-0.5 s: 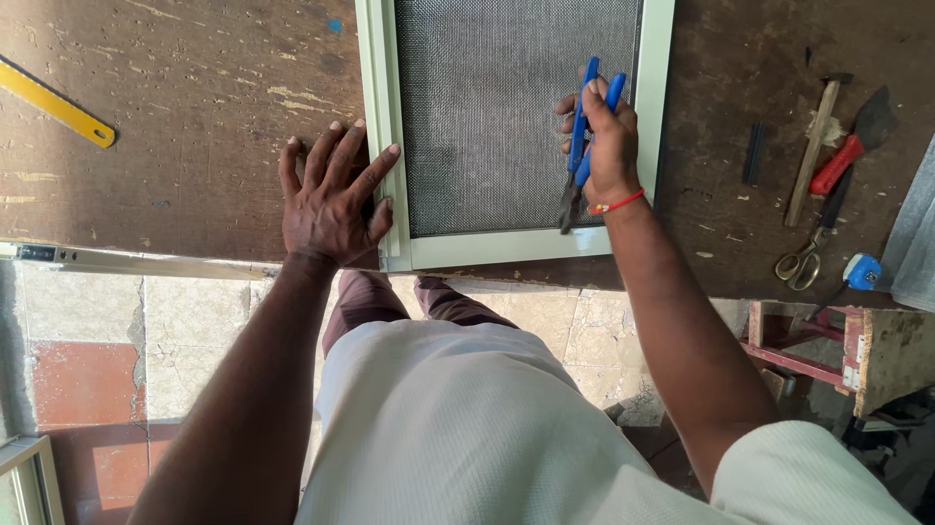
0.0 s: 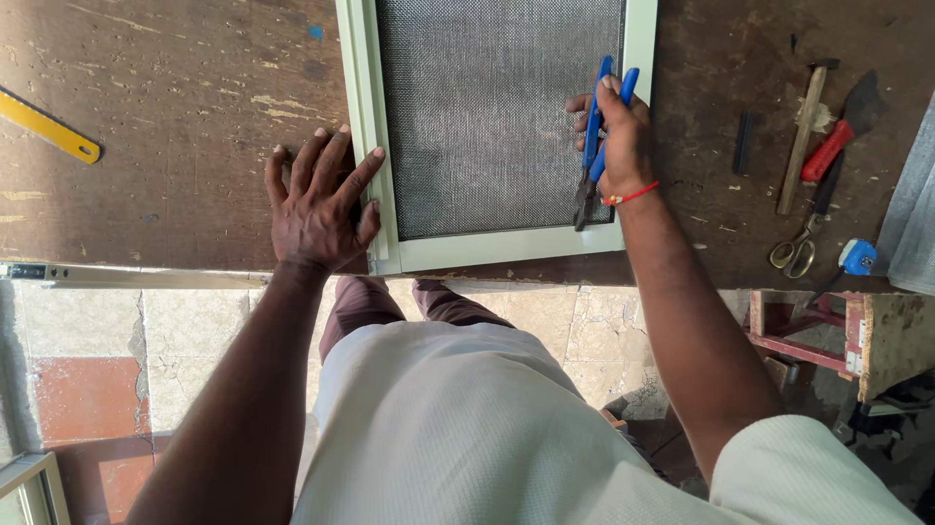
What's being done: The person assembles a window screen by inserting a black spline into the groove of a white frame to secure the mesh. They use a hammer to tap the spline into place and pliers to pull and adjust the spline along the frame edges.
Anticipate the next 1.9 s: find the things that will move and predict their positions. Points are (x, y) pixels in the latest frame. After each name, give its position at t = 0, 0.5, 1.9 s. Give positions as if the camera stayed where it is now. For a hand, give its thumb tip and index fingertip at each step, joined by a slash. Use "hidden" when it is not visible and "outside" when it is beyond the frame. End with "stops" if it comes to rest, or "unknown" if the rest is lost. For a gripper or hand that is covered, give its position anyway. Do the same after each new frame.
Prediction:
blue-handled pliers: (599, 143) (612, 142) (681, 88)
short black spline piece: (742, 144) (742, 144) (469, 169)
left hand: (377, 200)/(377, 150) (373, 196)/(372, 147) (417, 207)/(401, 158)
right hand: (605, 85)/(590, 84) (625, 87)/(605, 73) (522, 142)/(528, 130)

